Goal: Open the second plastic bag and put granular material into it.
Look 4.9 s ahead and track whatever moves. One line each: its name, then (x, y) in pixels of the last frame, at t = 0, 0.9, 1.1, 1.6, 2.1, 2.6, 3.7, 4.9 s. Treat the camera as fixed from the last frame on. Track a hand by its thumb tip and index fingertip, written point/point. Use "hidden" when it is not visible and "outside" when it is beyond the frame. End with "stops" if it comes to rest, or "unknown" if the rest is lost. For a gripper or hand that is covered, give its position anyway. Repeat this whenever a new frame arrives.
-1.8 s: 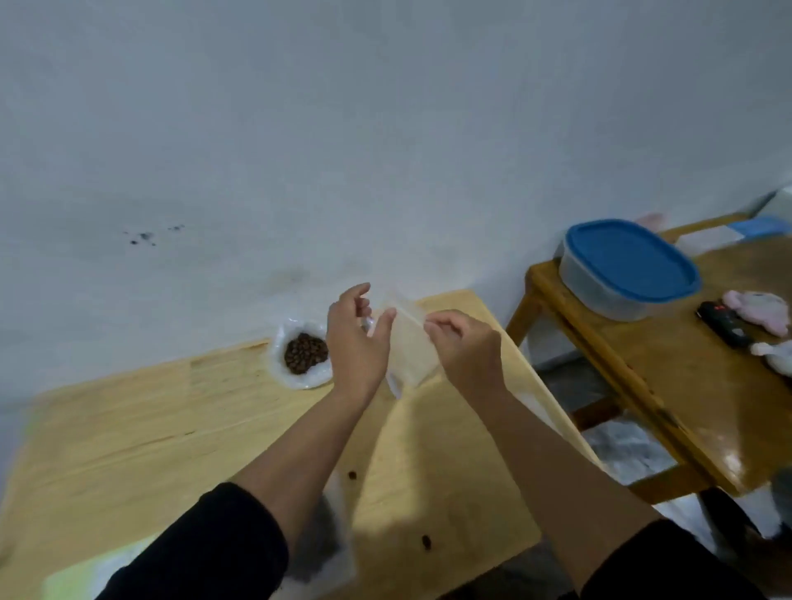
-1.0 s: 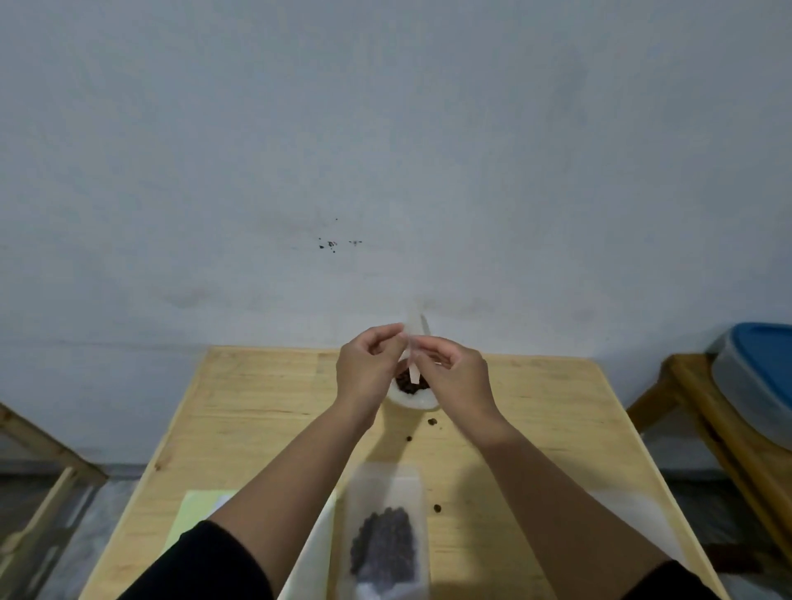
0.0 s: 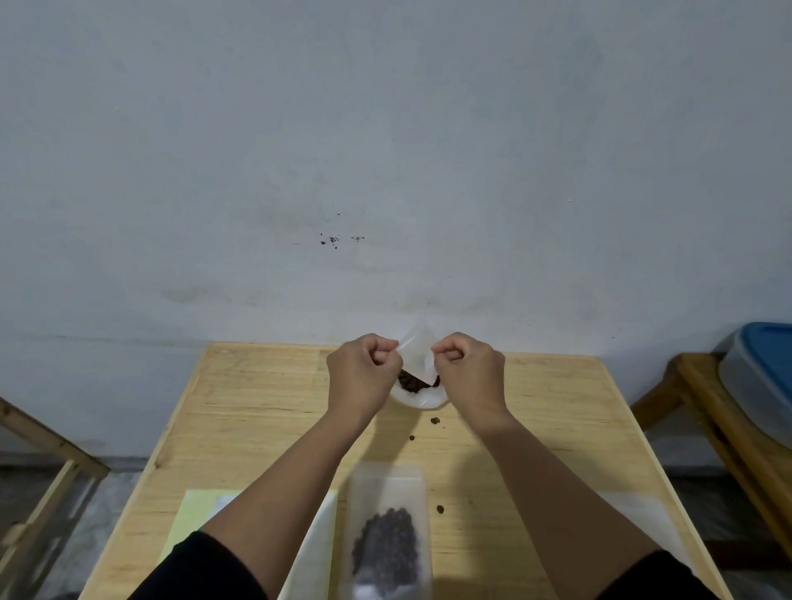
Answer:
translucent zip bag: (417, 355) (378, 377) (371, 378) (380, 379) (376, 381) (378, 381) (385, 378) (386, 378)
metal spoon: hidden (482, 362) (484, 371) (482, 377) (470, 348) (449, 361) (445, 349) (446, 358)
left hand: (392, 350)/(399, 344) (391, 397)/(370, 338) (388, 398)/(361, 342) (400, 396)/(367, 344) (396, 395)/(363, 348) (397, 396)/(362, 347) (402, 393)/(368, 345) (405, 391)/(369, 344)
right hand: (444, 354)/(431, 348) (429, 362)/(419, 351) (488, 401)/(488, 390) (491, 414)/(493, 406) (475, 378)/(472, 373) (472, 372)/(460, 369) (482, 343)/(465, 347) (474, 353)/(459, 356)

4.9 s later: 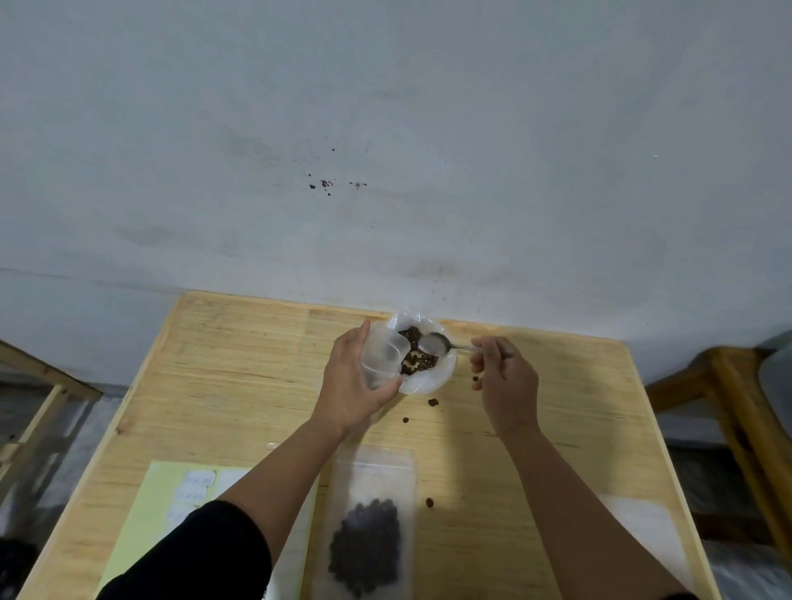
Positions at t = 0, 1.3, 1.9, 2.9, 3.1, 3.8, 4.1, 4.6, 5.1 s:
translucent zip bag: (382, 358) (383, 351) (390, 355) (412, 364) (414, 397) (427, 439) (421, 422) (407, 435) (364, 536)
metal spoon: (455, 346) (453, 339) (511, 373) (521, 422) stops
left hand: (403, 375)/(365, 315) (404, 370)/(368, 309) (409, 377)/(372, 313) (437, 393)/(384, 294) (414, 356)/(390, 292) (398, 344)/(406, 330) (401, 335)/(406, 328) (403, 345)/(399, 341) (364, 445)/(366, 430)
right hand: (489, 340)/(471, 343) (493, 339)/(485, 337) (519, 409)/(517, 408) (428, 333)/(418, 330) (425, 325)/(420, 331) (454, 352)/(448, 343) (449, 343)/(447, 341) (415, 358)/(417, 351) (384, 484)/(387, 474)

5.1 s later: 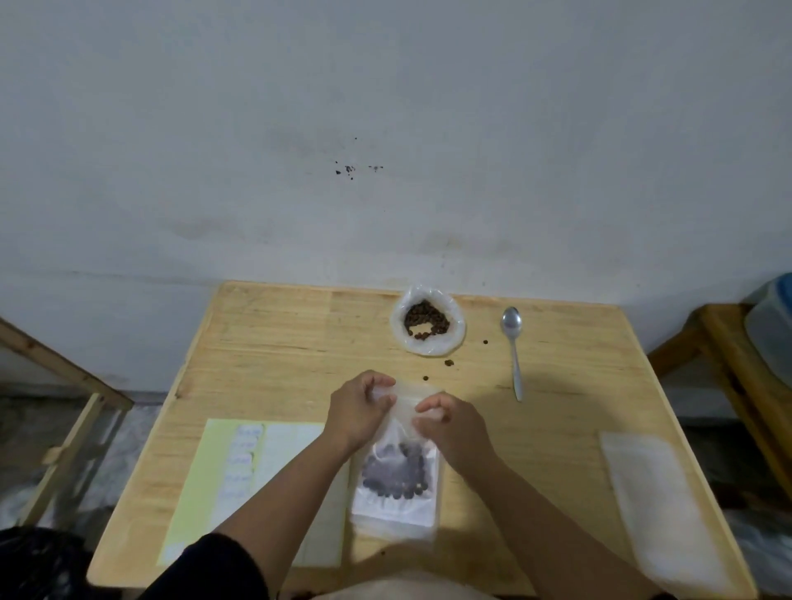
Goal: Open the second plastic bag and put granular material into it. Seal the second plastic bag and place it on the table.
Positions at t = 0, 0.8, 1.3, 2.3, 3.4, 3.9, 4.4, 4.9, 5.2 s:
translucent zip bag: (662, 507) (662, 507) (662, 507) (666, 482) (447, 326) (440, 296) (444, 289) (441, 290) (441, 300)
left hand: (392, 392)/(392, 380) (495, 398)/(495, 387) (604, 440)/(605, 408) (624, 423)/(633, 426) (440, 274)/(445, 275) (434, 269)/(433, 264) (432, 273)/(431, 271) (434, 273)/(424, 264) (429, 277)/(433, 270)
right hand: (412, 421)/(414, 411) (527, 414)/(537, 404) (633, 495)/(667, 473) (666, 470)/(707, 451) (447, 292)/(447, 280) (437, 291)/(434, 272) (440, 286)/(430, 274) (443, 286)/(449, 292) (460, 292)/(436, 286)

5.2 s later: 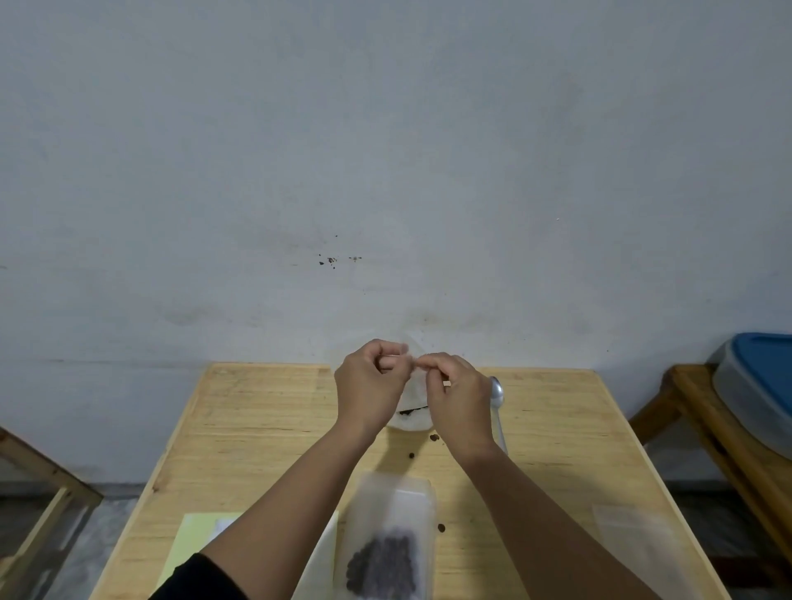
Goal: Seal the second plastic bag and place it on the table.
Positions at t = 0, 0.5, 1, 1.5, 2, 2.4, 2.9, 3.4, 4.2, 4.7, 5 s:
translucent zip bag: (415, 381) (412, 389) (386, 392) (377, 398) (372, 395) (371, 394) (370, 402) (372, 409) (384, 407) stops
metal spoon: (497, 406) (497, 406) (497, 406) (497, 406) (494, 399) (491, 401) (434, 377) (432, 390) (444, 396) (429, 375) (436, 383)
left hand: (405, 357)/(408, 351) (390, 378)/(397, 371) (414, 432)/(377, 341) (401, 424)/(372, 352) (393, 418)/(363, 357) (398, 415)/(359, 354) (395, 421)/(359, 362) (398, 425)/(362, 371) (407, 423)/(373, 375) stops
right hand: (435, 370)/(412, 365) (433, 368)/(424, 367) (409, 379)/(385, 370) (399, 387)/(369, 376) (492, 429)/(496, 418) (499, 434)/(500, 430) (448, 411)/(438, 403) (452, 398)/(440, 400) (465, 392)/(449, 393) (463, 367)/(447, 370) (463, 385)/(451, 385)

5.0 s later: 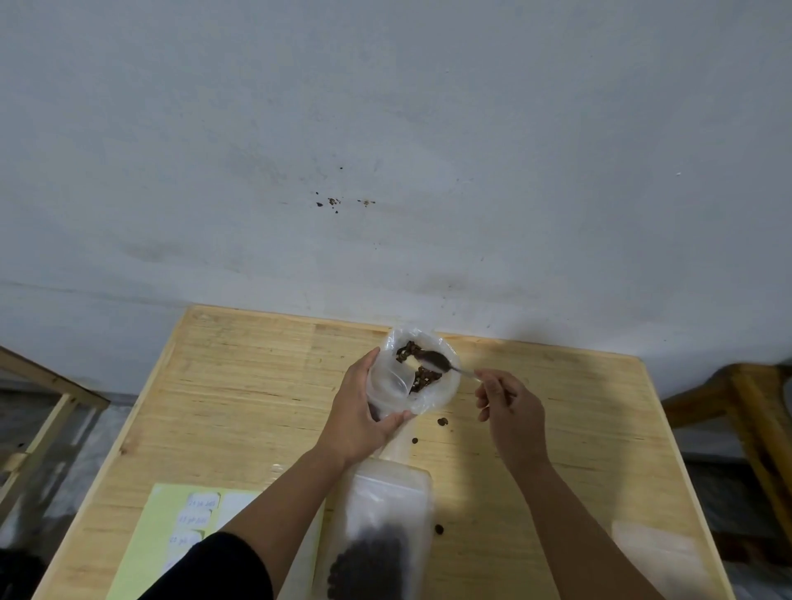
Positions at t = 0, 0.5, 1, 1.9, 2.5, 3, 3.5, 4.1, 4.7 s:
translucent zip bag: (389, 387) (390, 387) (392, 387) (395, 383) (399, 388) (400, 393) (402, 390) (408, 420) (408, 502)
metal spoon: (453, 367) (462, 389) (459, 358) (468, 396) (449, 381) (521, 400) (512, 398) (516, 413) (521, 428)
left hand: (412, 411)/(376, 346) (412, 409)/(377, 345) (415, 409)/(379, 342) (414, 406)/(382, 342) (419, 403)/(383, 335) (419, 409)/(381, 337) (418, 412)/(380, 335) (436, 425)/(385, 325) (380, 371)/(372, 363)
right hand: (487, 376)/(473, 374) (495, 388)/(473, 390) (503, 363)/(483, 364) (497, 394)/(475, 397) (489, 384)/(475, 380) (532, 436)/(529, 435) (518, 441)/(517, 440) (425, 372)/(421, 368) (456, 396)/(467, 357)

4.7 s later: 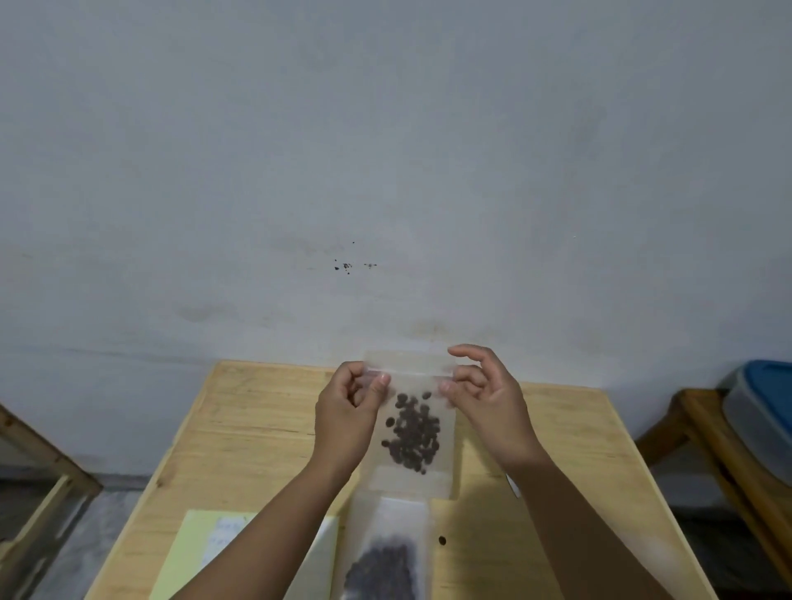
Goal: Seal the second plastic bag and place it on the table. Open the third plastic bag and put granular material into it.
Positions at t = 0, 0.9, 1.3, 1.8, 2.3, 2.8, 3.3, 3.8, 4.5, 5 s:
translucent zip bag: (411, 424) (420, 454) (400, 509) (386, 574) (397, 538) stops
translucent zip bag: (652, 578) (652, 578) (652, 578) (652, 578) (652, 578) (652, 578) (623, 558) (510, 423) (437, 410) (431, 393)
left hand: (385, 373)/(380, 367) (406, 392)/(408, 373) (379, 432)/(387, 431) (377, 493)/(388, 470) (532, 508)/(538, 488) (618, 552)/(609, 509) (627, 507)/(626, 514) (517, 385)/(521, 386) (442, 380)/(445, 374) (415, 376)/(423, 370)
right hand: (440, 382)/(446, 352) (423, 391)/(418, 385) (408, 445)/(406, 439) (422, 500)/(429, 471) (601, 541)/(616, 512) (632, 591)/(653, 564) (657, 512)/(651, 513) (518, 404)/(516, 387) (444, 387)/(442, 369) (451, 374)/(450, 375)

